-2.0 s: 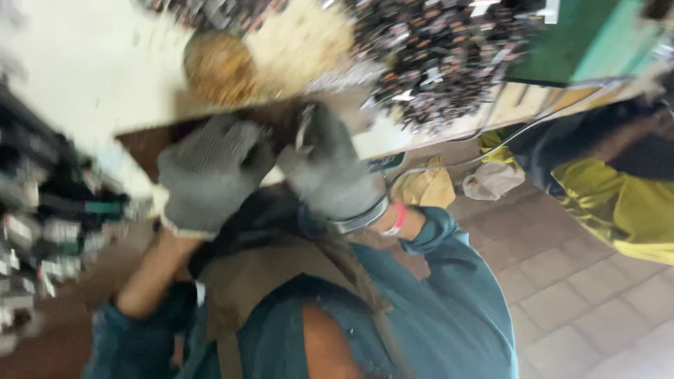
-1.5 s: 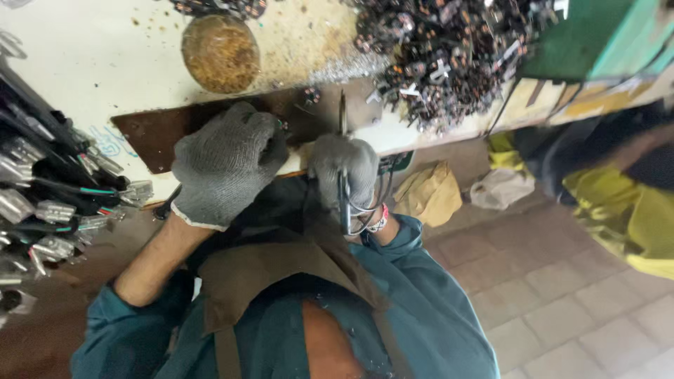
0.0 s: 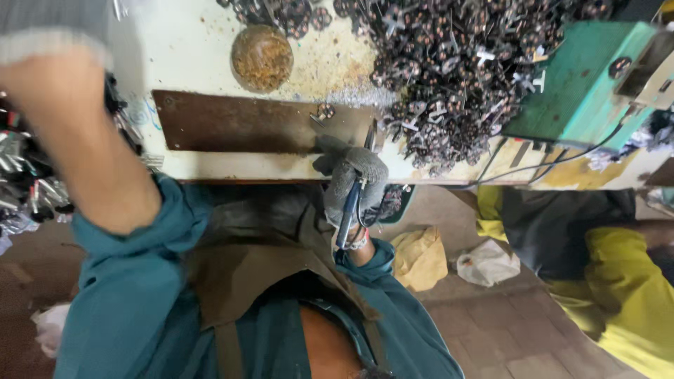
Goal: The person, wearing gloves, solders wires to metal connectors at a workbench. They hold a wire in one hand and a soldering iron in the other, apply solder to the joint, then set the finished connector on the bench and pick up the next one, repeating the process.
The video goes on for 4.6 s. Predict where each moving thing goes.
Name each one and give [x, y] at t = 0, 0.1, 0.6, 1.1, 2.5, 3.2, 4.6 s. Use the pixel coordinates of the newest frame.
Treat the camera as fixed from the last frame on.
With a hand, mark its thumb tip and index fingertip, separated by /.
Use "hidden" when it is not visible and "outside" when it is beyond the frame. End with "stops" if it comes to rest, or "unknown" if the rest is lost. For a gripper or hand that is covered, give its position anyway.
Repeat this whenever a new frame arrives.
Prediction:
blue-handled soldering iron: [356, 187] [356, 187] [422, 190] [361, 197] [367, 185] [355, 171] [334, 198]
black cable with red and green wires: hidden hidden [293, 199] [248, 163] [263, 173] [199, 129] [184, 168]
round black connector with metal tab: [324, 112] [324, 112] [324, 112] [324, 112] [324, 112] [324, 112] [295, 119]
left hand: [87, 1]/outside [135, 101]/[125, 81] [267, 215]/[280, 192] [277, 164]/[273, 148] [299, 171]/[297, 164] [236, 117]/[227, 115] [295, 145]/[277, 145]
right hand: [341, 165]/[338, 161] [342, 163]/[339, 159] [404, 156]/[398, 161] [376, 173]/[380, 169] [329, 163]/[361, 154] [323, 136]/[347, 136] [322, 187]/[326, 173]

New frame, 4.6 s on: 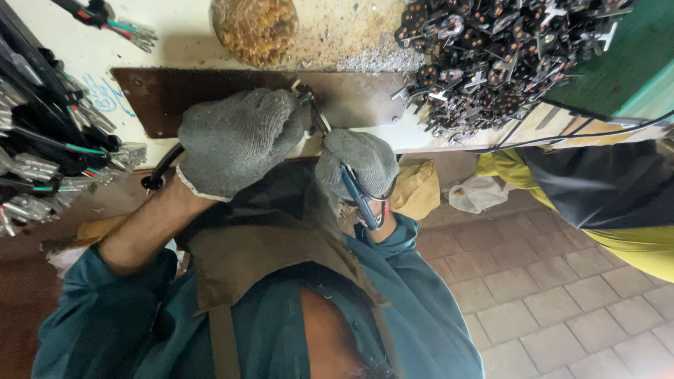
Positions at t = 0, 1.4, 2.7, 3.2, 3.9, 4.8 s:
blue-handled soldering iron: [344, 168] [343, 165] [362, 160] [362, 163] [375, 160] [342, 149]
black cable with red and green wires: [174, 156] [171, 154] [273, 119] [274, 132] [176, 83] [285, 139]
round black connector with metal tab: [302, 92] [301, 90] [319, 96] [308, 104] [163, 10] [308, 115]
left hand: [301, 117]/[280, 118] [293, 127]/[286, 109] [295, 129]/[279, 109] [293, 150]/[294, 130] [206, 76]/[195, 68] [296, 148]/[292, 132]
right hand: [330, 155]/[335, 142] [322, 151]/[333, 137] [315, 132]/[338, 124] [310, 144]/[352, 137] [339, 132]/[351, 136] [307, 144]/[325, 126]

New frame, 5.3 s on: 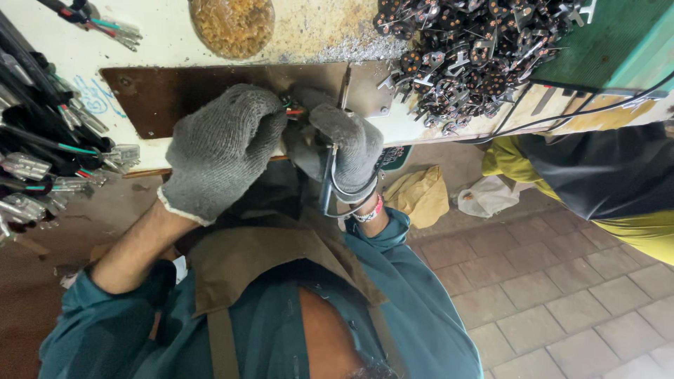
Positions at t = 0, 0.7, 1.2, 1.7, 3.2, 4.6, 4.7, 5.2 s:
blue-handled soldering iron: [334, 145] [335, 142] [344, 179] [329, 171] [322, 168] [355, 142] [329, 143] [364, 137]
black cable with red and green wires: [276, 116] [276, 113] [273, 116] [172, 164] [276, 120] hidden hidden hidden
right hand: [299, 132]/[312, 120] [288, 129]/[314, 107] [326, 158]/[331, 149] [308, 164]/[316, 148] [314, 165]/[309, 152] [334, 115]/[334, 101] [324, 123]/[323, 110] [329, 109]/[350, 101]

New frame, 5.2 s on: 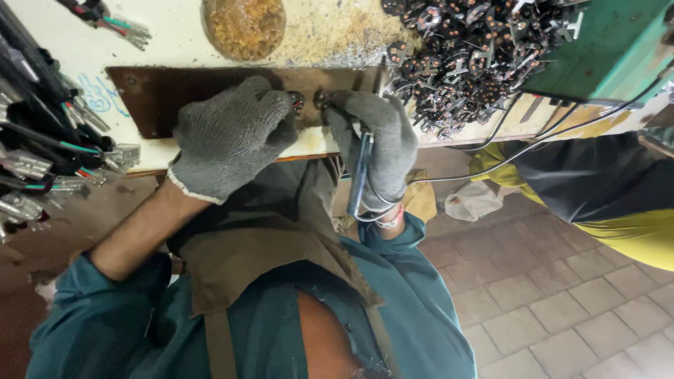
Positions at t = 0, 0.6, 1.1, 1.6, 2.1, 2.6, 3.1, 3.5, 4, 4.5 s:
blue-handled soldering iron: [365, 142] [358, 150] [359, 171] [363, 165] [394, 185] [327, 155] [367, 164] [362, 153] [411, 139] [349, 178]
black cable with red and green wires: hidden [278, 137] [277, 109] [278, 107] [279, 105] [279, 103] hidden hidden hidden hidden
round black connector with metal tab: [295, 101] [314, 97] [300, 87] [294, 98] [294, 100] [292, 98] hidden hidden hidden hidden
round black connector with metal tab: [321, 99] [322, 109] [322, 116] [346, 83] stops
black cable with red and green wires: hidden hidden hidden hidden hidden hidden hidden hidden [313, 145] [244, 134]
left hand: [289, 124]/[285, 106] [312, 165]/[303, 132] [292, 127]/[286, 94] [282, 116]/[285, 100] [286, 116]/[282, 108] [263, 125]/[260, 100] [411, 65]/outside outside [294, 168]/[295, 147] [273, 142]/[259, 132]
right hand: [331, 113]/[354, 106] [321, 142]/[350, 121] [342, 135]/[350, 149] [344, 150]/[346, 143] [345, 155]/[343, 152] [303, 134]/[310, 128] [339, 136]/[337, 138] [344, 126]/[342, 126] [373, 122]/[370, 122] [306, 150]/[338, 133]

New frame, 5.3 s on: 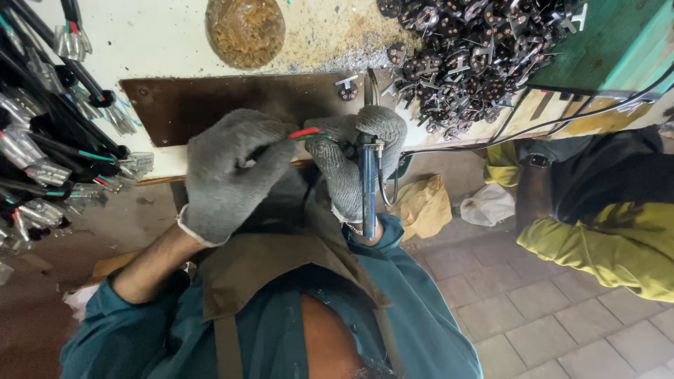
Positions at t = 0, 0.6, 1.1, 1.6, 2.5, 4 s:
blue-handled soldering iron: [369, 153] [354, 173] [365, 152] [366, 154] [357, 149] [344, 168]
round black connector with metal tab: [348, 89] [348, 89] [348, 89] [348, 89] [348, 89] [308, 92]
black cable with red and green wires: [263, 149] [259, 153] [257, 144] [273, 151] [258, 122] [192, 175]
left hand: [296, 145]/[288, 136] [286, 159]/[278, 142] [279, 145]/[275, 134] [298, 153]/[294, 146] [276, 122]/[269, 107] [304, 123]/[302, 106]
right hand: [314, 141]/[364, 119] [301, 149]/[308, 141] [314, 153]/[360, 121] [318, 145]/[362, 124] [297, 142]/[328, 133] [326, 158]/[335, 149]

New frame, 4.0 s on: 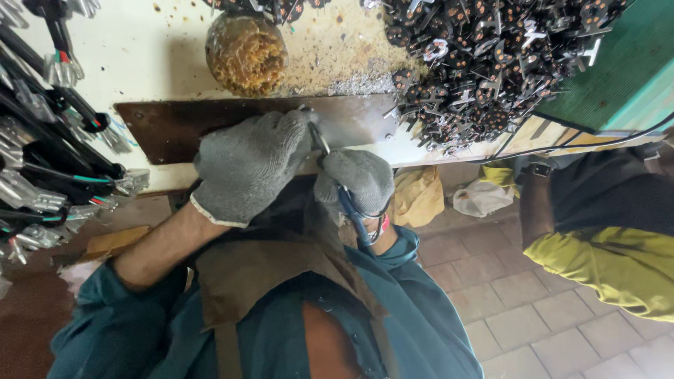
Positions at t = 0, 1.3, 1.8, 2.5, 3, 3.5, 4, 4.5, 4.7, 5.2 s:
blue-handled soldering iron: [340, 184] [336, 180] [429, 211] [375, 213] [353, 185] [354, 173] [362, 179] [367, 188] [370, 192] [376, 175]
round black connector with metal tab: [306, 113] [306, 111] [291, 119] [305, 130] [302, 123] [298, 114] [294, 118] [307, 131] [270, 140] [172, 32]
black cable with red and green wires: [187, 195] hidden hidden [178, 198] [184, 185] [265, 154] [276, 152] [279, 162] [257, 179] [184, 90]
left hand: [302, 141]/[300, 124] [305, 137]/[297, 126] [290, 135]/[276, 135] [300, 142]/[287, 145] [299, 144]/[291, 141] [286, 165]/[275, 130] [284, 164]/[281, 150] [297, 167]/[292, 161] [281, 170]/[268, 165] [199, 98]/[185, 89]
right hand: [323, 172]/[332, 166] [320, 171]/[325, 158] [385, 176]/[402, 168] [337, 175]/[341, 172] [338, 138]/[341, 144] [298, 152]/[308, 146] [313, 165]/[337, 151] [315, 167]/[355, 157] [324, 154]/[360, 157] [339, 133]/[355, 134]

